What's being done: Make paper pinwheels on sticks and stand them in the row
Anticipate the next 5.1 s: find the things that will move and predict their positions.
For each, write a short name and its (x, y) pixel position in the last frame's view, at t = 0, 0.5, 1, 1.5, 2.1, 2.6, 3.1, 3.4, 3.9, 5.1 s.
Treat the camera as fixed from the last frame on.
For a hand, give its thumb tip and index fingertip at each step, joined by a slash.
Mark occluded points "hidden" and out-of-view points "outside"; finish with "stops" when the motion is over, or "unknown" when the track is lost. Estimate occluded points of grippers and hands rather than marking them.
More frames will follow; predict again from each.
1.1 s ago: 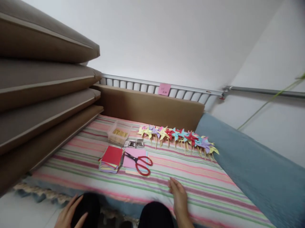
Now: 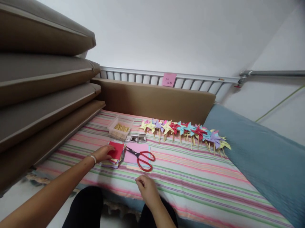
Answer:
red paper square with diagonal slits: (116, 150) (116, 150) (116, 150) (116, 150) (116, 150) (116, 150) (115, 150) (117, 150) (113, 160) (99, 175)
red-handled scissors: (139, 156) (139, 156) (139, 156) (139, 156) (139, 156) (139, 156) (139, 156) (139, 156) (139, 156) (141, 178)
left hand: (111, 157)/(116, 151) (110, 157)/(117, 152) (111, 157)/(117, 153) (113, 156)/(117, 154) (113, 157)/(115, 154) (113, 158)/(116, 155) (112, 158)/(115, 153) (96, 156)/(95, 151) (111, 161)/(111, 158) (92, 172)/(95, 166)
right hand: (138, 181)/(136, 183) (138, 181)/(136, 183) (139, 181)/(136, 183) (137, 180)/(133, 181) (122, 160)/(121, 155) (120, 161)/(120, 155) (120, 152)/(119, 157) (119, 151)/(118, 156) (126, 165)/(125, 170) (130, 183)/(133, 170)

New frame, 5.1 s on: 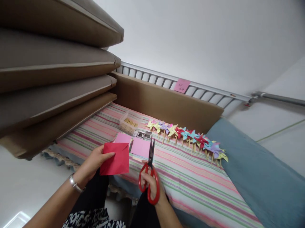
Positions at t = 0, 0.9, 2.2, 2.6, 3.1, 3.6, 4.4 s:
red paper square with diagonal slits: (115, 158) (118, 160) (119, 167) (120, 167) (118, 161) (129, 189) (119, 168)
red-handled scissors: (150, 168) (143, 200) (137, 218) (138, 219) (138, 217) (153, 182) (145, 211)
left hand: (118, 153)/(117, 149) (119, 165)/(121, 161) (120, 170)/(124, 165) (121, 171)/(124, 167) (119, 166)/(120, 163) (132, 193)/(135, 189) (121, 170)/(122, 167)
right hand: (143, 169)/(144, 160) (132, 204)/(133, 184) (126, 227)/(124, 218) outside/(125, 219) outside/(129, 219) (143, 190)/(145, 171) (134, 215)/(134, 199)

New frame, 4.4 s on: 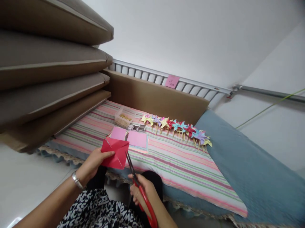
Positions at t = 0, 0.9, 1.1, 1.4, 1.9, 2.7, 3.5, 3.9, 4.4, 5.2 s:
red paper square with diagonal slits: (115, 153) (117, 154) (117, 155) (117, 155) (118, 154) (125, 169) (115, 153) (117, 155) (117, 155) (120, 156)
red-handled scissors: (137, 182) (134, 190) (134, 190) (134, 189) (134, 190) (143, 161) (137, 188) (137, 192) (136, 193) (136, 190)
left hand: (116, 153)/(117, 151) (117, 153)/(119, 152) (118, 153)/(119, 152) (118, 154)/(119, 151) (119, 154)/(120, 152) (128, 166)/(129, 165) (118, 152)/(118, 150) (120, 153)/(120, 152) (120, 153)/(120, 151) (122, 155)/(122, 153)
right hand: (128, 184)/(128, 176) (126, 195)/(124, 193) (126, 194)/(124, 191) (125, 194)/(124, 191) (126, 195)/(125, 193) (134, 166)/(136, 155) (129, 190)/(128, 181) (126, 197)/(126, 191) (128, 199)/(127, 195) (127, 195)/(127, 191)

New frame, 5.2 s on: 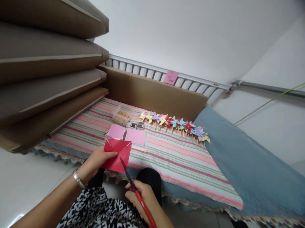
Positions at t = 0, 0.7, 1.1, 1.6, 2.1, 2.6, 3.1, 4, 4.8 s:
red paper square with diagonal slits: (117, 155) (117, 154) (116, 153) (122, 170) (126, 157) (115, 152) (115, 153) (116, 154) (112, 149)
red-handled scissors: (134, 189) (134, 188) (133, 189) (144, 165) (144, 160) (138, 183) (135, 189) (135, 189) (140, 192)
left hand: (119, 153)/(120, 152) (121, 153)/(120, 151) (119, 151)/(118, 150) (126, 169)/(128, 167) (123, 157)/(126, 157) (117, 151)/(118, 148) (118, 153)/(119, 150) (119, 154)/(121, 150) (115, 149)/(115, 148)
right hand: (125, 193)/(125, 189) (125, 192)/(125, 191) (129, 199)/(126, 190) (137, 168)/(137, 156) (134, 160)/(137, 151) (129, 184)/(129, 176) (127, 194)/(126, 190) (126, 194)/(126, 190) (138, 201)/(131, 189)

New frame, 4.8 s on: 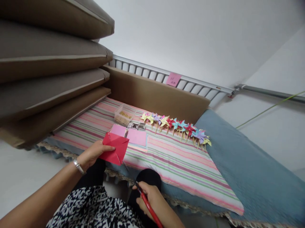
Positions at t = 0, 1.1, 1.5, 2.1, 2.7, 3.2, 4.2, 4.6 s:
red paper square with diagonal slits: (115, 148) (123, 153) (115, 151) (116, 154) (117, 154) (117, 154) (110, 141) (118, 139)
red-handled scissors: (141, 192) (140, 156) (136, 186) (135, 186) (135, 185) (135, 186) (144, 144) (143, 141)
left hand: (118, 149)/(118, 147) (125, 153)/(125, 151) (117, 150)/(118, 149) (119, 153)/(120, 151) (120, 153)/(121, 152) (121, 154)/(121, 153) (112, 142)/(112, 139) (120, 139)/(121, 137)
right hand: (139, 200)/(132, 189) (132, 156)/(135, 147) (129, 192)/(127, 184) (128, 193)/(127, 188) (128, 192)/(127, 187) (128, 192)/(127, 188) (144, 148)/(143, 140) (137, 137)/(134, 137)

